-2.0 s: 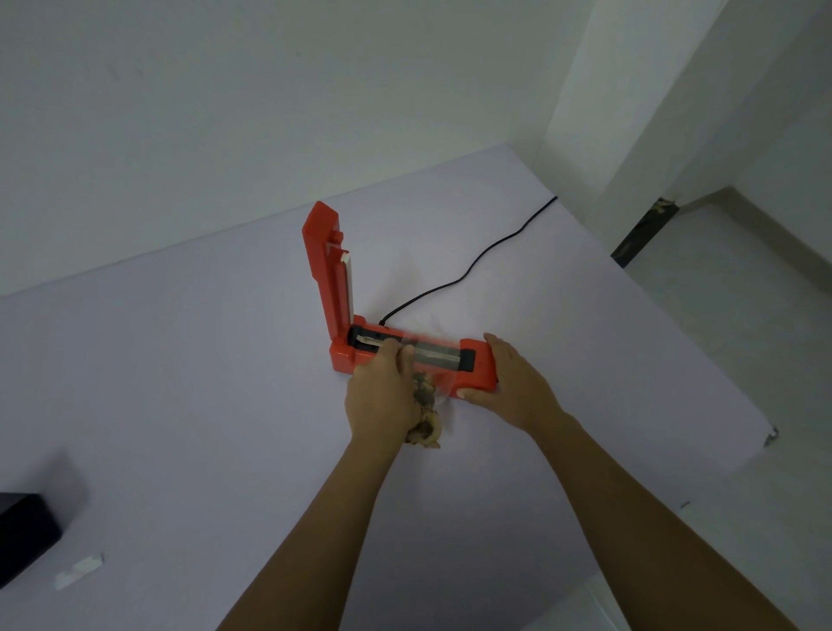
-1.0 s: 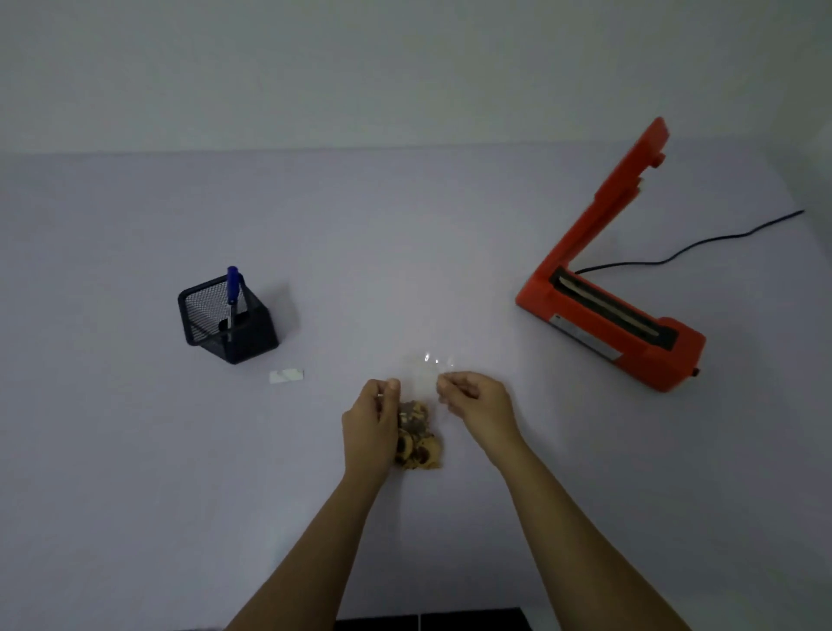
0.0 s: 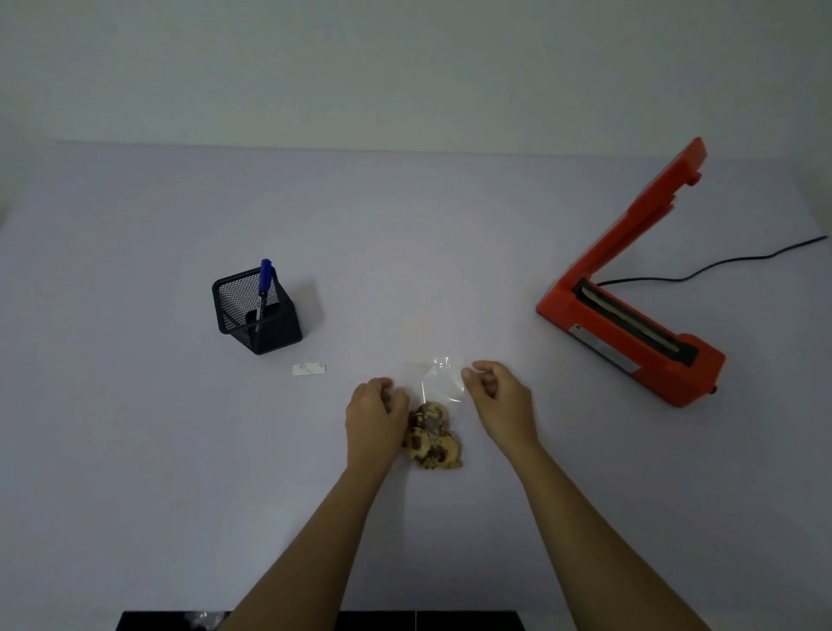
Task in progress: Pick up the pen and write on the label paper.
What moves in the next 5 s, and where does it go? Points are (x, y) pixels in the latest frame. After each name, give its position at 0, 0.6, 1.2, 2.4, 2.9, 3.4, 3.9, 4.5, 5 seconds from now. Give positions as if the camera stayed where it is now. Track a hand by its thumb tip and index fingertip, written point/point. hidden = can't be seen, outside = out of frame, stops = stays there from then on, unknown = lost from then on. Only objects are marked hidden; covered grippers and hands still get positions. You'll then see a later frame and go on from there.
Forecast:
clear plastic bag of dried slices: (433, 419) (412, 441) stops
blue marker pen: (263, 291) (263, 291) (268, 311) (313, 283) (350, 291) (391, 264) (355, 336) (367, 355) (352, 376)
small blue pen cap: hidden hidden hidden (283, 313) hidden hidden hidden (224, 419) (224, 419)
small white label sticker: (308, 368) (308, 368) (308, 368) (308, 368) (308, 368) (308, 368) (308, 368) (311, 383) (315, 384)
left hand: (395, 387)/(388, 378) (253, 410)/(265, 426) (219, 331)/(230, 339) (274, 311)/(276, 305) (310, 326)/(309, 346) (277, 395)/(290, 411) (218, 422)/(218, 427) (284, 402)/(286, 386) (299, 388)/(295, 373)
right hand: (468, 370)/(474, 365) (357, 348)/(355, 340) (257, 288)/(268, 276) (334, 235)/(334, 248) (345, 278)/(335, 304) (387, 243)/(376, 274) (315, 336)/(323, 346) (322, 357)/(323, 360) (307, 377)/(312, 369)

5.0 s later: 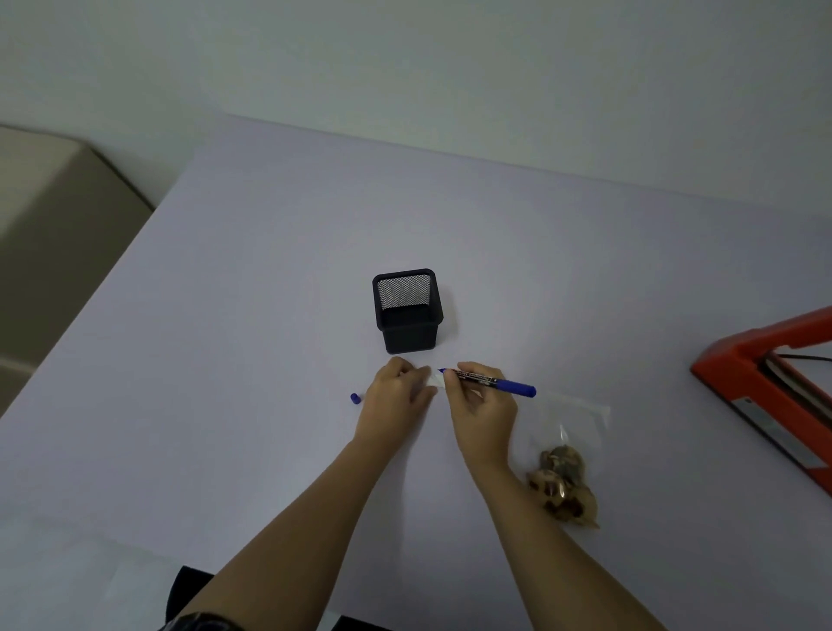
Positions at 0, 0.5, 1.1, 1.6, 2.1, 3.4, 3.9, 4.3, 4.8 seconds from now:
blue marker pen: (489, 381) (480, 389) (476, 386) (470, 387) (462, 392) stops
left hand: (430, 382)/(424, 365) (431, 384)/(425, 385) (419, 391)/(420, 377) (420, 383)/(418, 376) (420, 384)/(419, 375) (410, 385)/(418, 383) stops
right hand: (451, 374)/(456, 366) (442, 374)/(448, 371) (445, 373)/(442, 372) (438, 378)/(439, 378) (432, 387)/(434, 379) stops

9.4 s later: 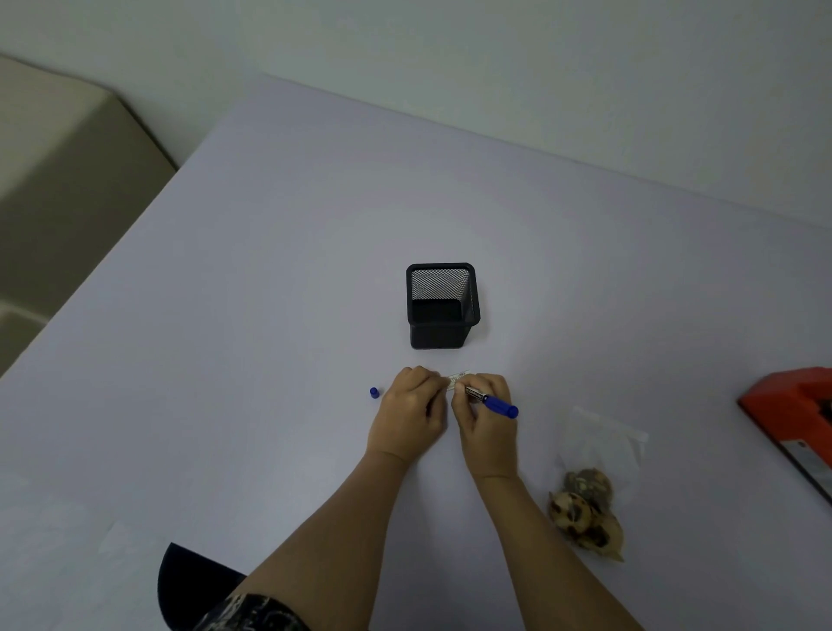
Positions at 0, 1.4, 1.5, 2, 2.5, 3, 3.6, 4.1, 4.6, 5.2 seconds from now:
blue marker pen: (486, 399) (509, 394) (515, 394) (579, 431) (625, 462) (561, 443) (536, 448) (526, 456) (514, 295) (446, 292)
small blue pen cap: (374, 392) (374, 392) (374, 392) (374, 392) (395, 396) (424, 401) (455, 431) (454, 440) (457, 307) hidden
left hand: (439, 387)/(443, 384) (437, 385)/(442, 381) (438, 385)/(442, 380) (435, 381)/(441, 376) (411, 379)/(416, 368) (412, 404)/(422, 393) (439, 422)/(453, 413) (439, 417)/(450, 423) (398, 309)/(416, 313) (406, 297)/(414, 310)
right hand: (458, 390)/(459, 382) (478, 376)/(476, 374) (484, 375)/(481, 373) (544, 410)/(551, 415) (579, 436)/(576, 439) (551, 421)/(540, 422) (525, 427)/(516, 429) (506, 437)/(497, 438) (542, 279)/(543, 281) (455, 261)/(458, 249)

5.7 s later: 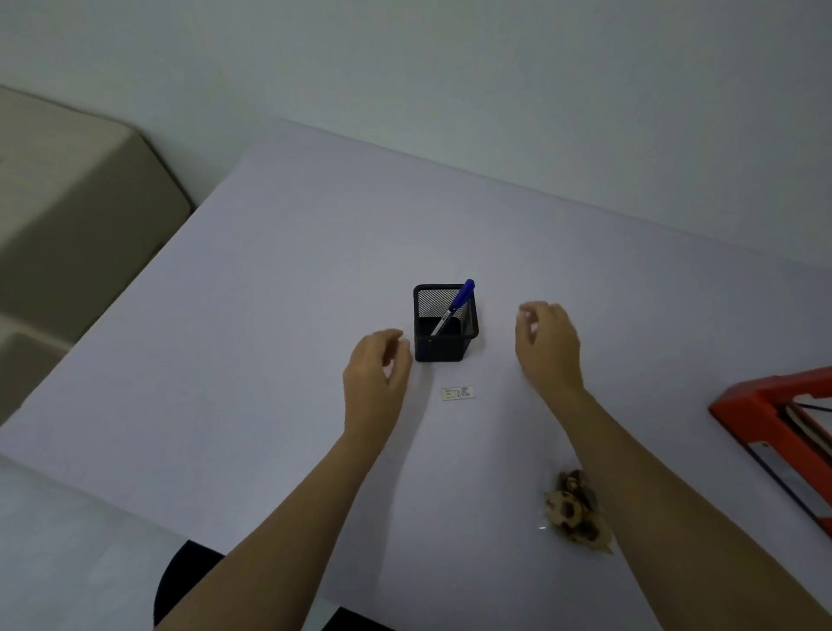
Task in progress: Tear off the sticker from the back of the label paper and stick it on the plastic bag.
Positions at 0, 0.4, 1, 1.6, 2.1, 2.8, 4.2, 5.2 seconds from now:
small white label sticker: (458, 393) (455, 395) (454, 395) (494, 398) (506, 406) (505, 420) (506, 408) (506, 412)
left hand: (406, 352)/(406, 343) (442, 403)/(438, 388) (443, 392)/(445, 389) (465, 387)/(474, 379) (469, 406)/(473, 361) (461, 417)/(474, 392) (470, 403)/(478, 376) (468, 392)/(497, 408)
right hand: (519, 324)/(516, 319) (466, 396)/(467, 378) (465, 395)/(466, 394) (498, 398)/(490, 377) (503, 406)/(499, 382) (501, 415)/(500, 392) (500, 402)/(497, 380) (503, 407)/(500, 382)

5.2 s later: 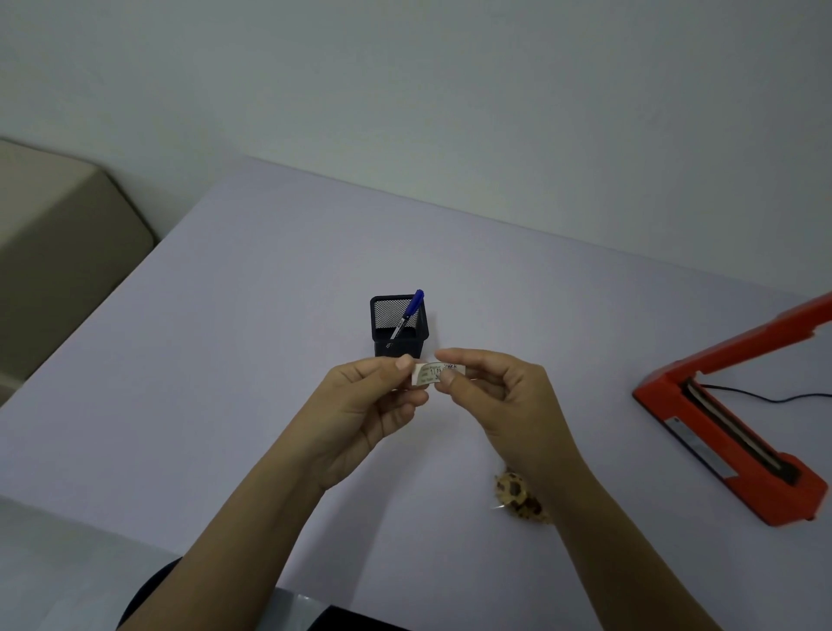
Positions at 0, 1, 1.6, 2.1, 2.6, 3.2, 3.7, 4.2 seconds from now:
small white label sticker: (438, 373) (435, 372) (509, 386) (532, 408) (553, 413) (552, 427) (547, 432) (541, 437)
white label backing strip: hidden (430, 375) (399, 404) stops
left hand: (409, 362)/(432, 373) (418, 359)/(440, 363) (384, 392)/(387, 410) (450, 402)/(459, 401) (535, 433)/(543, 425) (540, 425)/(542, 430) (532, 425)/(528, 434) (528, 428)/(524, 438)
right hand: (439, 374)/(433, 352) (439, 372)/(438, 373) (520, 395)/(515, 392) (536, 411)/(534, 414) (582, 416)/(549, 425) (591, 425)/(550, 429) (562, 420)/(555, 426) (550, 437)/(551, 433)

